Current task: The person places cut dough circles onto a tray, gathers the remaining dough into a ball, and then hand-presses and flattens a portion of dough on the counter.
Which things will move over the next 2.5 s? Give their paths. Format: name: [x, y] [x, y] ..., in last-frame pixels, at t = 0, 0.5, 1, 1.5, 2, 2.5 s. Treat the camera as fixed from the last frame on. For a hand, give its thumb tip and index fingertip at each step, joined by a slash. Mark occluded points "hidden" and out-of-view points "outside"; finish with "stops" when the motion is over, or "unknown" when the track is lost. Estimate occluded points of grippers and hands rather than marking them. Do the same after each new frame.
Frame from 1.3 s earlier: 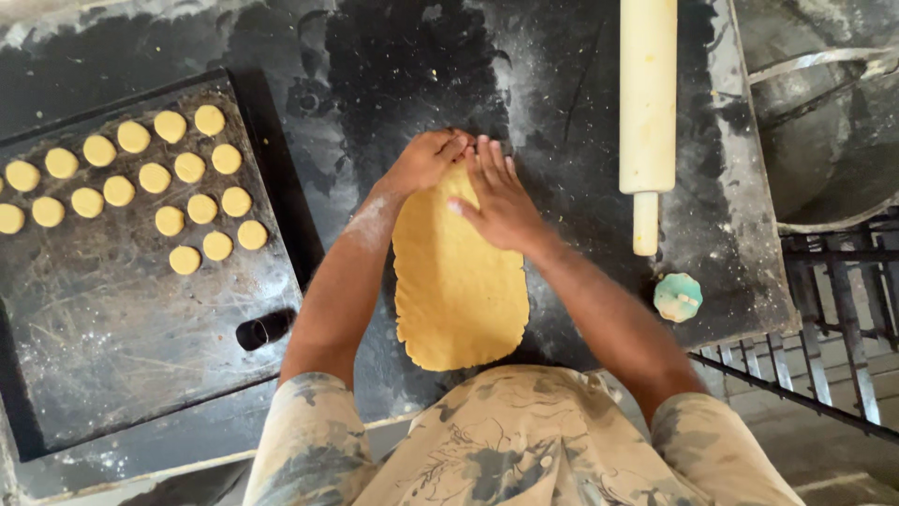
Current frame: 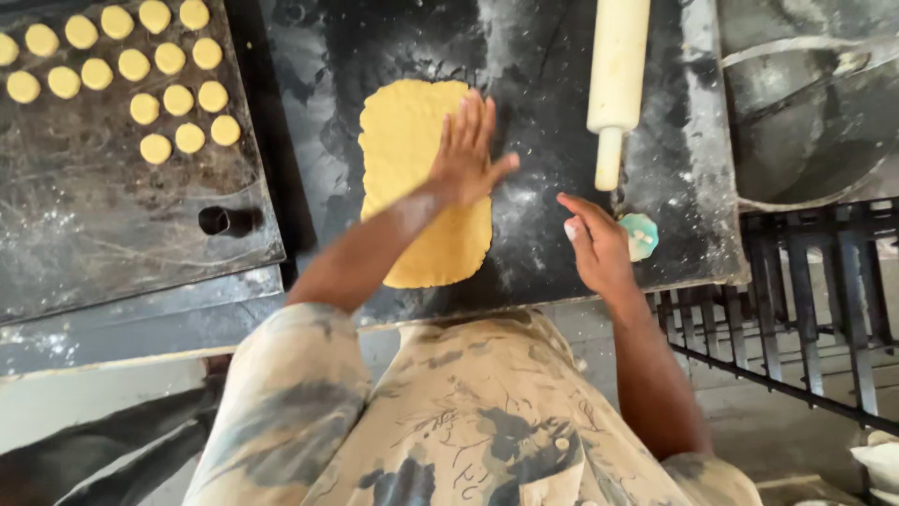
flattened yellow dough sheet: [426, 183] [424, 182] [438, 192] [447, 199] [443, 208] [437, 205]
left hand: [520, 157]/[489, 96] [521, 206]/[489, 146] [516, 236]/[482, 180] [349, 238]/[360, 220] [362, 266]/[353, 255] [350, 274]/[358, 261]
right hand: [574, 227]/[567, 203] [550, 245]/[543, 223] [527, 236]/[523, 210] [403, 241]/[413, 179] [375, 167]/[379, 110] [343, 145]/[349, 92]

